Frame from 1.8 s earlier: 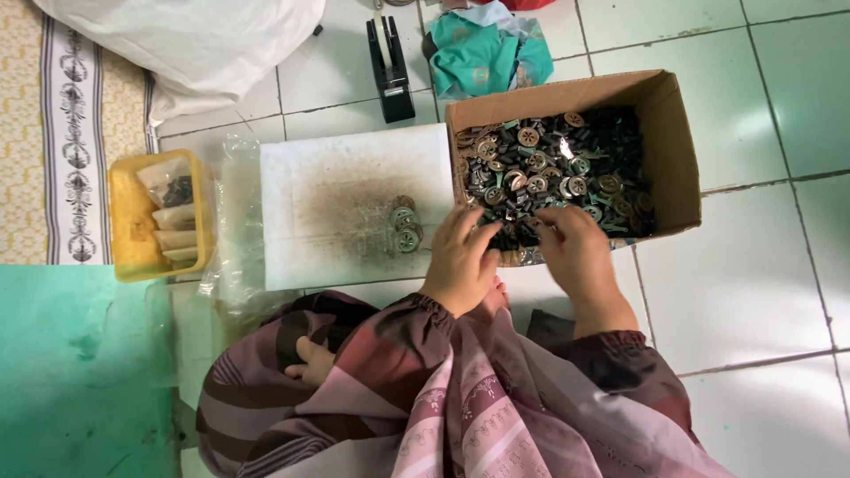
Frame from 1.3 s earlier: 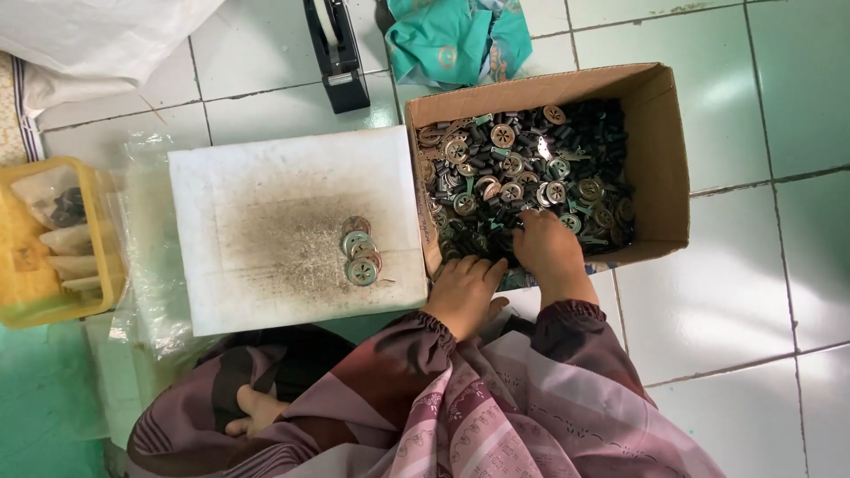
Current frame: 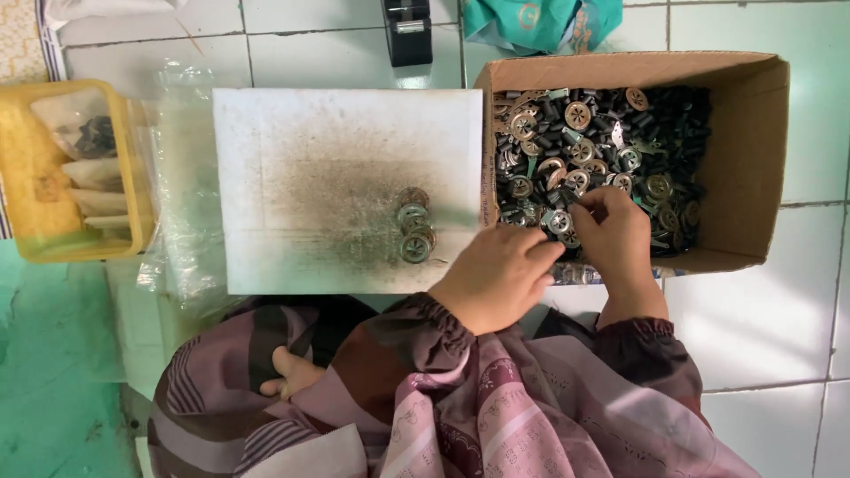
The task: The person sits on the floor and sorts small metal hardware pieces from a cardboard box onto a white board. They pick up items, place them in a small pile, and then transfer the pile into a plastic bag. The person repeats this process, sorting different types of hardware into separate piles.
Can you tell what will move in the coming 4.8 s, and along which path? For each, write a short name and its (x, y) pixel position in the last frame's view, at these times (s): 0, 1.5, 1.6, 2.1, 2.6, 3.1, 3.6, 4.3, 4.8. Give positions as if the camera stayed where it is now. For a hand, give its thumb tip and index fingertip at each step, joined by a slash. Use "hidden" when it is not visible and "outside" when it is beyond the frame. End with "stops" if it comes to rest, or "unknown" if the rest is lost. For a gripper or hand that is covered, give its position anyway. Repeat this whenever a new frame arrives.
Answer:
shiny round metal disc: (559, 222) (432, 210) stops
round slotted metal disc: hidden hidden hidden (566, 222) (443, 244) (439, 237) (435, 229) stops
round slotted metal disc: hidden hidden hidden hidden hidden hidden hidden (548, 203) (489, 231)
left hand: (548, 276)/(554, 253) (554, 273)/(530, 248) (558, 275)/(529, 247) (539, 304)/(529, 275) (425, 292)/(423, 256) (460, 283)/(459, 253) (508, 275)/(505, 254) (524, 282)/(526, 245) (461, 275)/(468, 251)
right hand: (579, 209)/(583, 202) (544, 236)/(562, 229) (546, 238)/(563, 230) (568, 230)/(570, 224) (454, 245)/(454, 237) (501, 240)/(504, 226) (522, 228)/(531, 217) (549, 209)/(547, 201) (504, 233)/(505, 220)

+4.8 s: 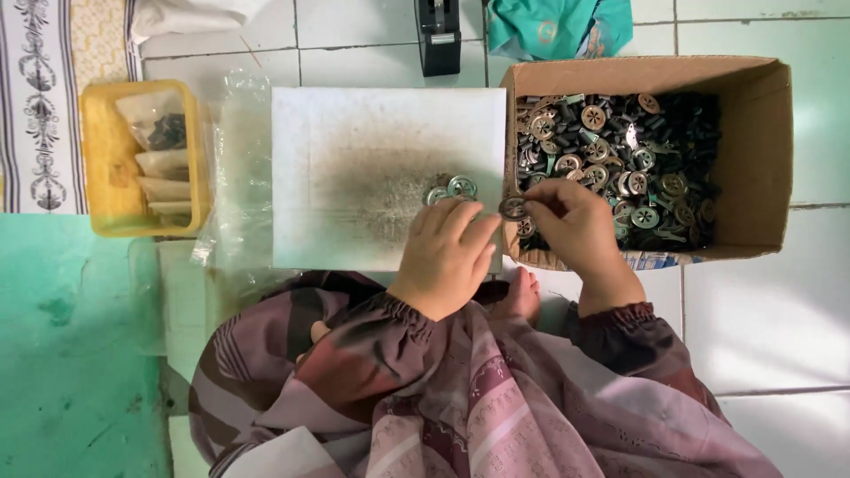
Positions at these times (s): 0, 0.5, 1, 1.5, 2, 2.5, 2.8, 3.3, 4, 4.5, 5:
round slotted metal disc: (514, 207) (467, 228) stops
bronze round metal disc: hidden hidden hidden hidden hidden (592, 212) (466, 244) (458, 233) (453, 239) stops
round slotted metal disc: hidden hidden hidden hidden hidden hidden hidden hidden hidden (560, 185) (441, 246)
left hand: (489, 240)/(495, 216) (469, 274)/(466, 242) (546, 250)/(545, 224) (554, 171)/(549, 162) (539, 218)/(558, 191) (458, 289)/(465, 275) (436, 283)/(444, 253) (439, 273)/(446, 250) (551, 220)/(546, 195) (550, 262)/(552, 246) (415, 296)/(416, 265)
right hand: (528, 208)/(529, 196) (477, 228)/(478, 202) (588, 175)/(594, 160) (566, 186)/(571, 175) (588, 187)/(588, 181) (590, 216)/(600, 208) (479, 247)/(483, 237) (470, 230)/(476, 211) (566, 181)/(582, 175) (560, 183)/(562, 180) (446, 246)/(450, 238)

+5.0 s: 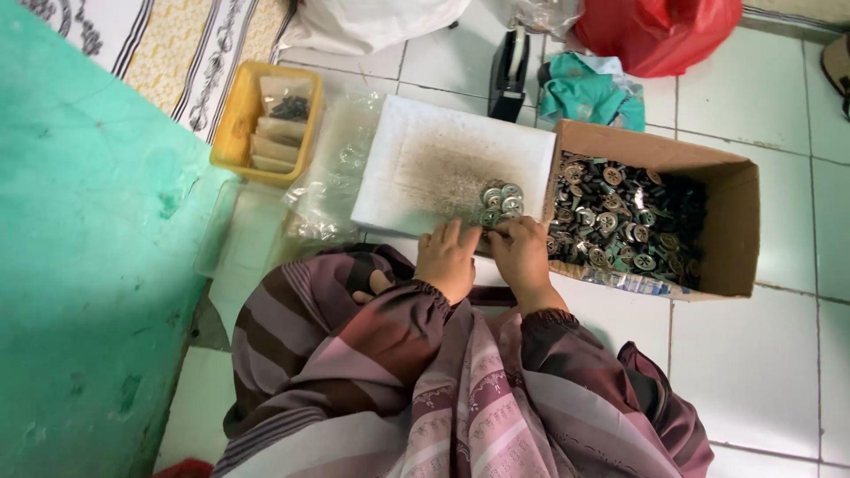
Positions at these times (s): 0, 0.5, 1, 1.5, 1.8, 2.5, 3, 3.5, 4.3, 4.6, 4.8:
clear plastic bag: hidden hidden (319, 164) (323, 155) (319, 163) (316, 198) (317, 204) (336, 245) (529, 326) (518, 330) (514, 329)
left hand: (469, 256)/(475, 231) (459, 263)/(460, 246) (292, 227)/(295, 207) (292, 220)/(299, 207) (284, 202)/(299, 221) (290, 227)/(295, 231) (290, 228)/(291, 230) (326, 262)/(327, 258) (513, 297)/(522, 296) (513, 306)/(497, 309) (497, 294)/(487, 304)
right hand: (492, 235)/(497, 229) (488, 234)/(494, 224) (317, 234)/(324, 220) (322, 218)/(322, 214) (312, 218)/(319, 223) (319, 272)/(316, 271) (310, 302)/(313, 289) (382, 260)/(384, 245) (571, 306)/(571, 306) (545, 307)/(559, 306) (516, 320)/(535, 285)

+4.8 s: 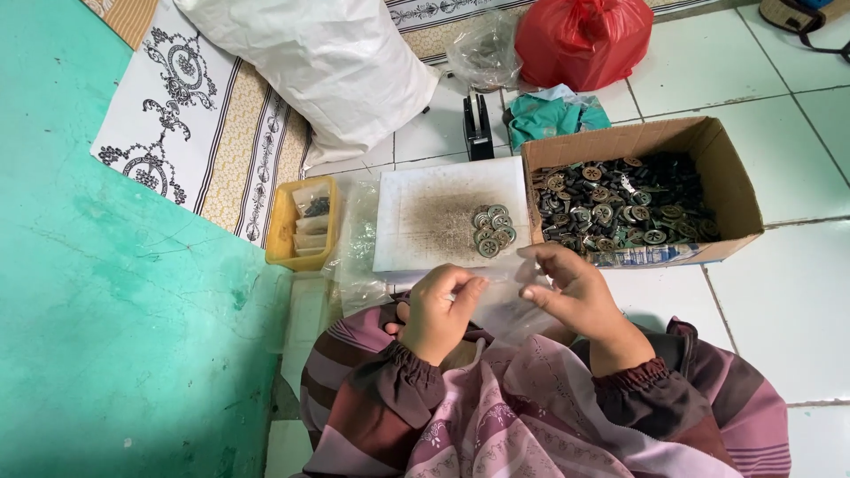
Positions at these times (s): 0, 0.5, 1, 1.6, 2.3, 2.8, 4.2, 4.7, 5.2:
clear plastic bag: (507, 300) (492, 282) (504, 303) (505, 305) (496, 295) (483, 301) (441, 267) (423, 256) (438, 266)
round slotted metal disc: (483, 236) (483, 236) (483, 236) (483, 236) (483, 236) (483, 236) (483, 236) (483, 236) (448, 232)
round slotted metal disc: (506, 234) (506, 234) (506, 234) (506, 234) (506, 234) (506, 234) (506, 234) (503, 240) (434, 253)
round slotted metal disc: (487, 247) (487, 247) (487, 247) (487, 247) (487, 247) (487, 247) (449, 283) hidden hidden
left hand: (481, 273)/(478, 286) (431, 286)/(426, 284) (510, 319)/(497, 277) (493, 300)/(479, 304) (484, 294)/(471, 263) (472, 296)/(473, 291) (410, 260)/(432, 242) (393, 261)/(416, 238) (414, 256)/(433, 238)
right hand: (509, 294)/(515, 261) (581, 268)/(578, 255) (525, 301)/(523, 293) (525, 289)/(529, 289) (521, 291)/(519, 292) (497, 318)/(494, 314) (476, 228)/(476, 222) (499, 249)/(510, 235) (444, 240)/(442, 228)

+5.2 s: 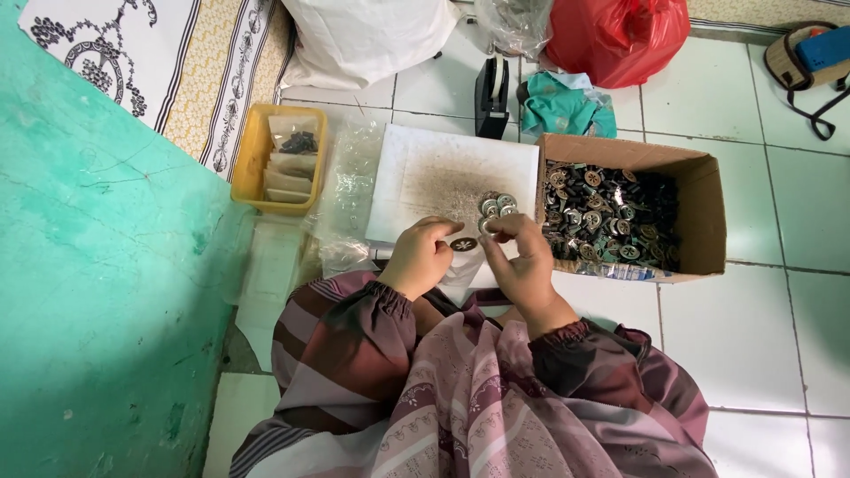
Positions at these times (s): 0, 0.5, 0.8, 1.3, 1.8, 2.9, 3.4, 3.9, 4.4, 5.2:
clear plastic bag: (465, 259) (476, 238) (477, 244) (488, 230) (472, 235) (491, 231) (474, 206) (465, 212) (482, 205) (467, 220)
silver round metal disc: (490, 207) (490, 207) (490, 207) (490, 207) (490, 207) hidden (497, 226) (517, 200) hidden hidden
left hand: (441, 243)/(464, 226) (442, 237)/(472, 214) (445, 245)/(473, 222) (449, 227)/(481, 200) (434, 234)/(467, 205) (453, 211)/(494, 182) (443, 197)/(470, 168) (441, 203)/(466, 174) (449, 196)/(479, 165) (440, 214)/(460, 210)
right hand: (483, 235)/(488, 225) (502, 231)/(517, 227) (516, 231)/(519, 225) (529, 191)/(529, 178) (505, 214)/(512, 199) (542, 202)/(543, 196) (488, 230)/(505, 223) (525, 208)/(542, 206) (527, 180)/(532, 175) (501, 201)/(509, 197)

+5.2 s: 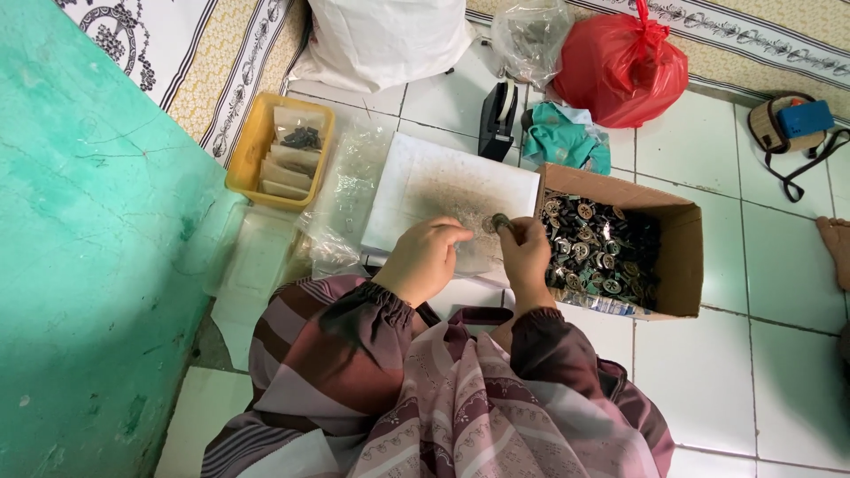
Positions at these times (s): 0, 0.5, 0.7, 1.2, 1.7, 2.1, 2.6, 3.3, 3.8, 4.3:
clear plastic bag: (475, 250) (475, 250) (473, 253) (474, 272) (472, 285) (469, 280) (466, 268) (470, 305) (480, 307) (518, 216)
left hand: (450, 241)/(469, 239) (444, 240)/(470, 223) (439, 245)/(469, 227) (447, 264)/(473, 246) (438, 281)/(468, 264) (431, 279)/(462, 260) (439, 254)/(462, 238) (439, 284)/(470, 280) (488, 295)/(484, 282) (510, 230)/(512, 227)
right hand: (505, 231)/(512, 227) (500, 220)/(508, 209) (486, 230)/(501, 220) (491, 235)/(501, 222) (495, 236)/(504, 225) (497, 235)/(503, 224) (478, 275)/(489, 257) (501, 299)/(493, 303) (527, 293)/(554, 254) (553, 239)/(561, 222)

